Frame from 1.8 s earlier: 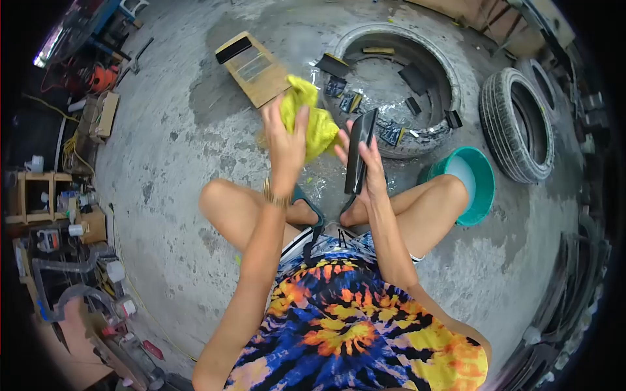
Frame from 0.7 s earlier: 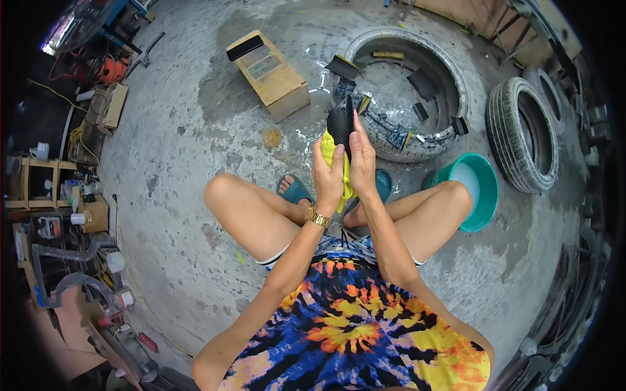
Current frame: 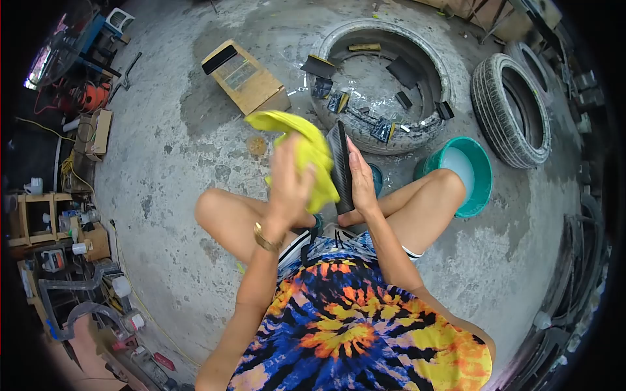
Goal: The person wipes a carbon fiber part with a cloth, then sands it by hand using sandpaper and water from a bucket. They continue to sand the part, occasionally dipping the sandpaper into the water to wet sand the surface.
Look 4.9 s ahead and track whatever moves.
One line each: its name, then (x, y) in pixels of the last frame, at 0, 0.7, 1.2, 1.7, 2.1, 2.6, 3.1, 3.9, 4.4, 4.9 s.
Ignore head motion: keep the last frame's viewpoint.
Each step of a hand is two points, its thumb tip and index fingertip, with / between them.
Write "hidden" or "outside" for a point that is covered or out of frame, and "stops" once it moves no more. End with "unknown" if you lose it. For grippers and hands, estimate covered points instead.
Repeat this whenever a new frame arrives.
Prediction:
black carbon fiber part: (339, 166) (324, 184) (338, 163) (316, 148) (300, 143) (287, 153) (289, 159) (214, 128) (194, 114) (280, 108)
yellow cloth: (307, 156) (307, 132) (299, 212) (309, 195) (314, 195) (361, 182) (329, 113) (314, 177) (255, 78) (258, 83)
left hand: (311, 162)/(291, 131) (309, 122)/(290, 99) (311, 171)/(316, 167) (304, 152)/(310, 143) (289, 151)/(293, 143) (275, 148)/(281, 145) (282, 142)/(282, 122) (194, 118)/(202, 103) (188, 114)/(171, 109) (274, 130)/(234, 90)
right hand: (353, 153)/(346, 138) (335, 174)/(329, 149) (362, 157)/(338, 139) (361, 178)/(355, 163) (338, 197)/(332, 190) (382, 153)/(366, 148) (311, 128)/(293, 105) (304, 152)/(296, 135) (245, 84)/(240, 68) (319, 73)/(273, 75)

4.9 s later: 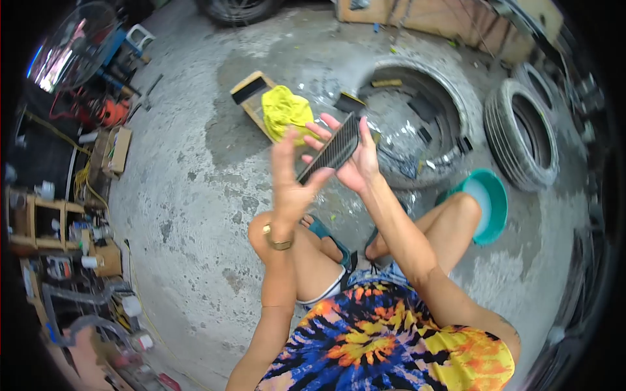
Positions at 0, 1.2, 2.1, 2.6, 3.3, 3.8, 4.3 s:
black carbon fiber part: (333, 150) (389, 210) (387, 206) (373, 191) (368, 195) (367, 191) (363, 188)
left hand: (328, 171)/(294, 129) (385, 209)/(386, 203) (375, 207)/(380, 199) (362, 192)/(370, 182) (363, 191)/(372, 191) (361, 190)/(370, 185) (356, 186)/(363, 189)
right hand: (367, 116)/(322, 116) (499, 185)/(501, 158) (575, 323)/(582, 308) (558, 222)/(554, 201) (404, 190)/(395, 168) (396, 219)/(382, 198) (387, 262)/(372, 252)

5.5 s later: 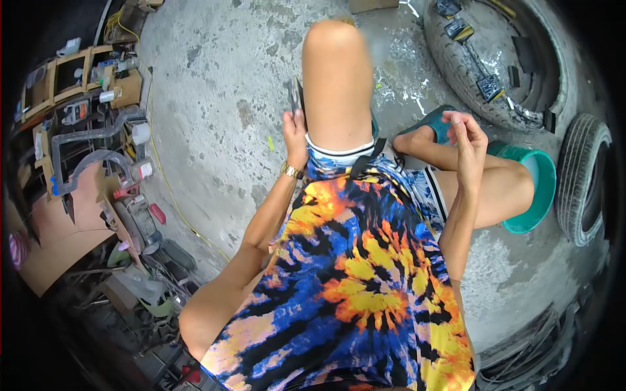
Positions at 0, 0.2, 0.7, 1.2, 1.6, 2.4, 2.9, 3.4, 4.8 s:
black carbon fiber part: (295, 99) (276, 68) (305, 19) (366, 35) (401, 92) (428, 132) (427, 133) (418, 130) (419, 121)
left hand: (299, 110)/(298, 119) (259, 66)/(271, 68) (271, 12)/(302, 7) (341, 22)/(374, 36) (387, 70)/(405, 93) (424, 114)/(434, 123) (422, 117)/(429, 129) (410, 111)/(425, 119) (413, 99)/(425, 117)
right hand: (455, 116)/(445, 115) (448, 118)/(439, 118) (408, 157)/(401, 156) (458, 145)/(453, 137) (456, 102)/(443, 88) (444, 114)/(435, 96) (442, 118)/(435, 103) (464, 137)/(463, 117) (469, 143)/(469, 146)

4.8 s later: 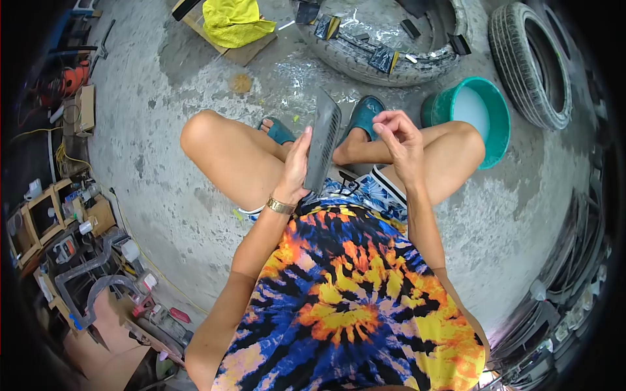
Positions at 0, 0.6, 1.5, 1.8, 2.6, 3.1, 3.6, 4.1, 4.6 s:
black carbon fiber part: (323, 139) (315, 130) (294, 121) (299, 124) (308, 130) (311, 132) (314, 129) (312, 128) (308, 123)
left hand: (307, 125)/(327, 132) (298, 120)/(316, 118) (269, 117)/(289, 109) (277, 116)/(299, 111) (291, 122)/(308, 123) (294, 125)/(311, 125) (295, 123)/(312, 123) (291, 122)/(311, 123) (287, 116)/(310, 115)
right hand: (378, 128)/(380, 130) (363, 139)/(353, 123) (319, 174)/(332, 166) (330, 171)/(329, 165) (327, 165)/(325, 163) (330, 157)/(329, 158) (332, 154)/(331, 157) (314, 160)/(335, 155) (328, 161)/(328, 158)

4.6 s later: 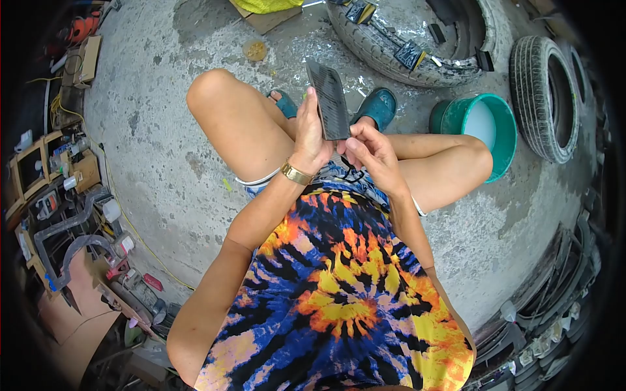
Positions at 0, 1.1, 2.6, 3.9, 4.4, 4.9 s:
black carbon fiber part: (330, 100) (321, 93) (317, 96) (220, 146) (188, 127) (200, 128)
left hand: (309, 88)/(333, 92) (295, 82)/(316, 83) (305, 86)/(322, 95) (213, 144)/(216, 148) (171, 128)/(181, 128) (178, 123)/(189, 123)
right hand: (346, 143)/(346, 139) (351, 142)/(347, 143) (351, 136)/(346, 133) stops

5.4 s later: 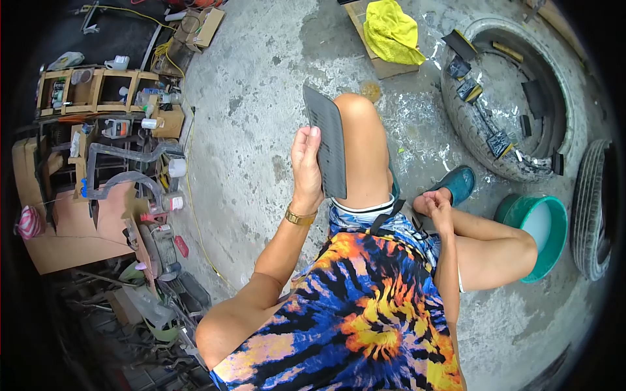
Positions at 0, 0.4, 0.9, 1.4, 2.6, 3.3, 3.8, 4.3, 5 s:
black carbon fiber part: (328, 140) (333, 142) (339, 142) (355, 145) (400, 147) (402, 153) (404, 157) (404, 157) (401, 151)
left hand: (313, 128)/(321, 133) (319, 128)/(328, 133) (325, 127)/(335, 131) (345, 130)/(351, 135) (391, 128)/(410, 137) (397, 138)/(417, 149) (397, 141)/(410, 148) (398, 138)/(409, 151) (396, 133)/(412, 141)
right hand: (427, 196)/(425, 193) (428, 197)/(425, 194) (404, 220)/(406, 221) (428, 204)/(426, 200) (436, 204)/(435, 183) (425, 203)/(424, 174) (426, 203)/(421, 169) (420, 213)/(413, 181) (412, 228)/(404, 203)

